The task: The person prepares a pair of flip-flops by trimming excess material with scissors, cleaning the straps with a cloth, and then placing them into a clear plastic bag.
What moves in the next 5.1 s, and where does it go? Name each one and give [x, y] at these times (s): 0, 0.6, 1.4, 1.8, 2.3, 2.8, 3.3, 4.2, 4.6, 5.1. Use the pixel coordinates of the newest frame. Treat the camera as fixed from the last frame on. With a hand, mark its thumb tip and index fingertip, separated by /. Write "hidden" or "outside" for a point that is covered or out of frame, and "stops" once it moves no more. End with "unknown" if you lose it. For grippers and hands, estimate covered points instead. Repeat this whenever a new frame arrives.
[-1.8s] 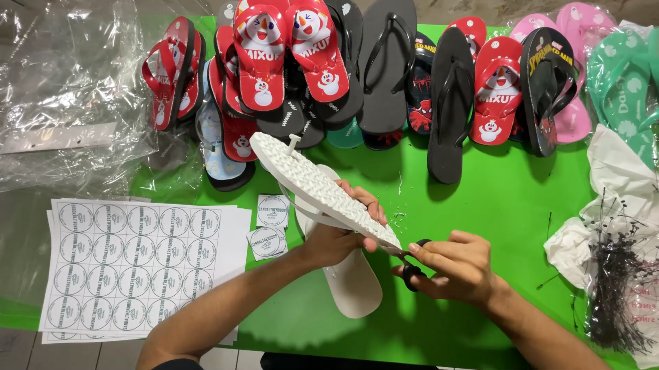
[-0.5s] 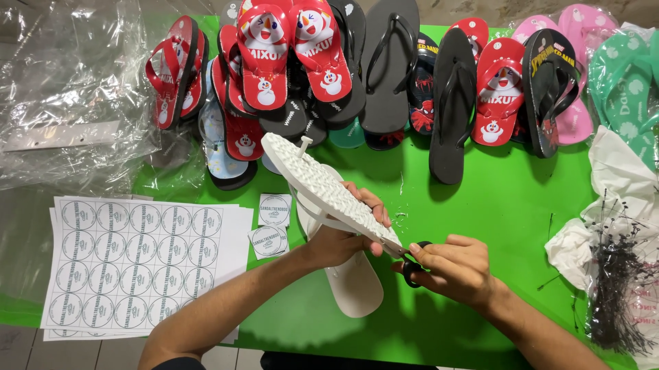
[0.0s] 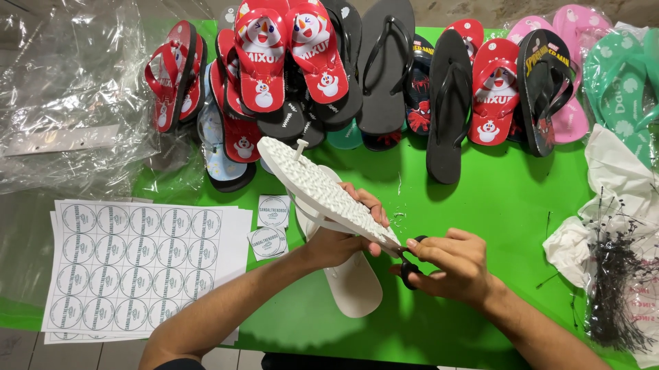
white flip-flop: [328, 195] [328, 194] [332, 194] [334, 193] [335, 195] [334, 197] [346, 200] [412, 215] [422, 227] [406, 242]
black-handled scissors: [407, 257] [407, 257] [408, 258] [407, 257] [405, 258] [426, 236] [477, 185] [468, 218] [471, 218] [475, 218]
left hand: [383, 251]/[354, 206] [382, 248]/[354, 208] [380, 250]/[359, 209] [382, 250]/[363, 208] [384, 252]/[359, 210] [380, 247]/[360, 200] [386, 255]/[368, 209] [399, 253]/[401, 217] [394, 260]/[397, 234] [331, 219]/[312, 202]
right hand: [399, 272]/[410, 248] [398, 271]/[410, 248] [399, 272]/[410, 249] [407, 273]/[414, 256] [398, 271]/[406, 248] [415, 244]/[425, 229] [471, 190]/[488, 176] [461, 194]/[456, 199] [444, 214]/[441, 188] [425, 225]/[417, 195]

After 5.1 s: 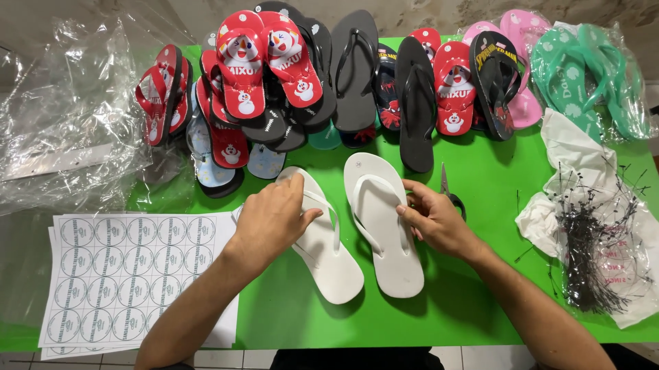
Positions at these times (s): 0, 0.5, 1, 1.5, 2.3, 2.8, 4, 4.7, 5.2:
crumpled white cloth: [537, 222] [537, 222] [536, 223] [526, 208] [373, 214] [376, 213] [395, 272] [373, 209] [398, 302]
left hand: [314, 212]/[296, 197] [333, 226]/[337, 204] [348, 237]/[351, 229] [348, 230]/[347, 226] [356, 214]/[356, 182] [382, 257]/[375, 184] [378, 264]/[364, 190] [377, 265]/[368, 177] [379, 266]/[368, 183]
right hand: [402, 210]/[393, 184] [399, 209]/[397, 196] [526, 218]/[535, 190] [527, 213]/[528, 214] [377, 232]/[382, 212] [386, 218]/[369, 213] [405, 273]/[395, 274] [380, 216]/[372, 215] [407, 303]/[399, 309]

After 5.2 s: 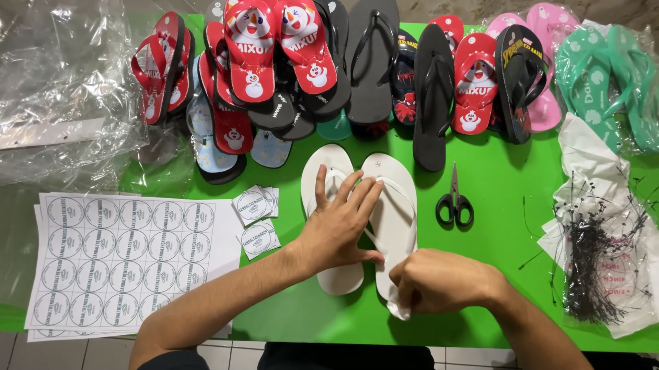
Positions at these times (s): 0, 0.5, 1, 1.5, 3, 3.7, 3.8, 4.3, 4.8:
crumpled white cloth: [399, 303] [427, 173] [413, 230] [402, 194] [418, 216] [409, 219] [410, 219] [374, 198] [370, 166]
left hand: [383, 266]/[379, 181] [382, 265]/[394, 200] [380, 263]/[398, 187] [381, 263]/[380, 210] [384, 261]/[379, 194] [401, 311]/[395, 225] [401, 310]/[393, 226] [397, 302]/[391, 227] [397, 302]/[391, 228]
right hand: [410, 307]/[402, 313] [422, 183]/[422, 170] [415, 239]/[417, 244] [413, 204]/[400, 198] [422, 217]/[404, 204] [409, 219]/[400, 211] [409, 219]/[400, 211] [380, 211]/[369, 205] [376, 177]/[368, 170]

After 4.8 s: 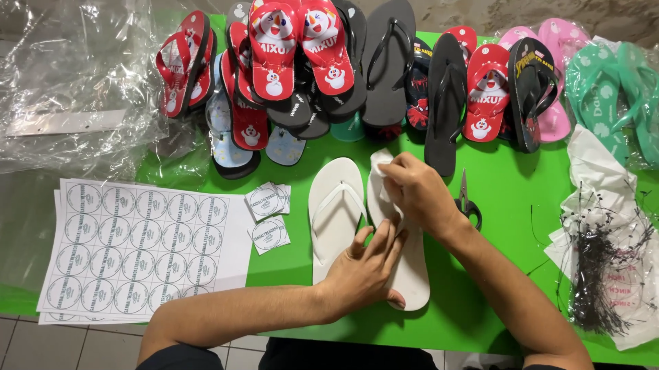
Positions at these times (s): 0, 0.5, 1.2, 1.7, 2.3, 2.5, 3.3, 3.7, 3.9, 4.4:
crumpled white cloth: [383, 168] [404, 192] [403, 284] [406, 246] [331, 222] [326, 229] [320, 227] [331, 304] [336, 194] [336, 162]
left hand: [405, 302]/[401, 228] [408, 302]/[392, 233] [405, 299]/[392, 250] [380, 363]/[368, 332] [361, 308]/[310, 270] [356, 301]/[314, 272] [352, 300]/[311, 268] stops
right hand: [389, 178]/[381, 171] [414, 203]/[405, 194] [413, 292]/[420, 294] [416, 254]/[403, 247] [345, 237]/[336, 232] [345, 241]/[332, 233] [337, 229]/[327, 226] [345, 306]/[344, 305] [349, 199]/[330, 192] [354, 165]/[332, 170]

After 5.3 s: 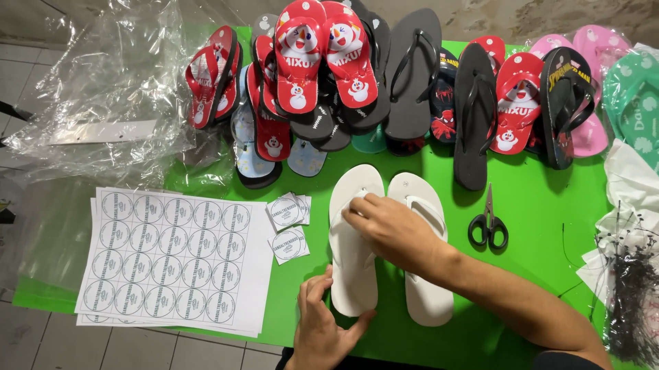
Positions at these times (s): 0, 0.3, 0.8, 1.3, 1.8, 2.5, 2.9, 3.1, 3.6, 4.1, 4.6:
crumpled white cloth: [352, 211] hidden hidden hidden hidden [342, 312] [330, 275] [344, 309] [347, 306] [350, 275] [372, 201]
left hand: [372, 311]/[329, 278] [371, 315]/[330, 280] outside unknown
right hand: [375, 222]/[349, 217] [373, 318]/[370, 320] [363, 271]/[353, 273] [360, 249]/[348, 242] [362, 247]/[350, 241] [357, 313]/[350, 309] [349, 284]/[333, 274] [355, 312]/[352, 311] [369, 303]/[360, 309] [363, 279]/[353, 281] [378, 212]/[380, 213]

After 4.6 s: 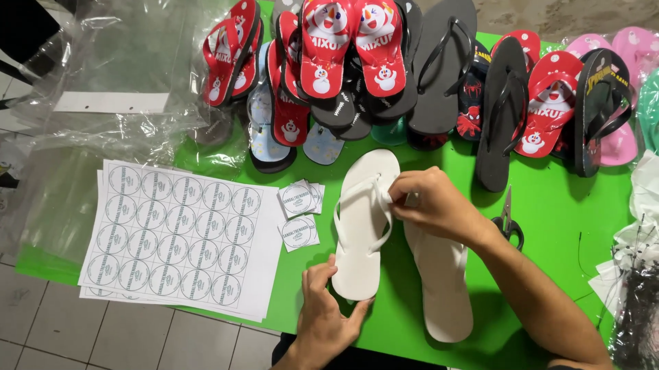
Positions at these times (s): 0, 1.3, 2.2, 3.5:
crumpled white cloth: [388, 195] [366, 207] [401, 153] [349, 266]
left hand: [368, 299]/[335, 271] [369, 302]/[361, 277] [368, 302]/[360, 279] [372, 299]/[354, 280]
right hand: [393, 208]/[395, 209] [381, 203]/[361, 204] [406, 175]/[393, 167] [368, 284]/[365, 284]

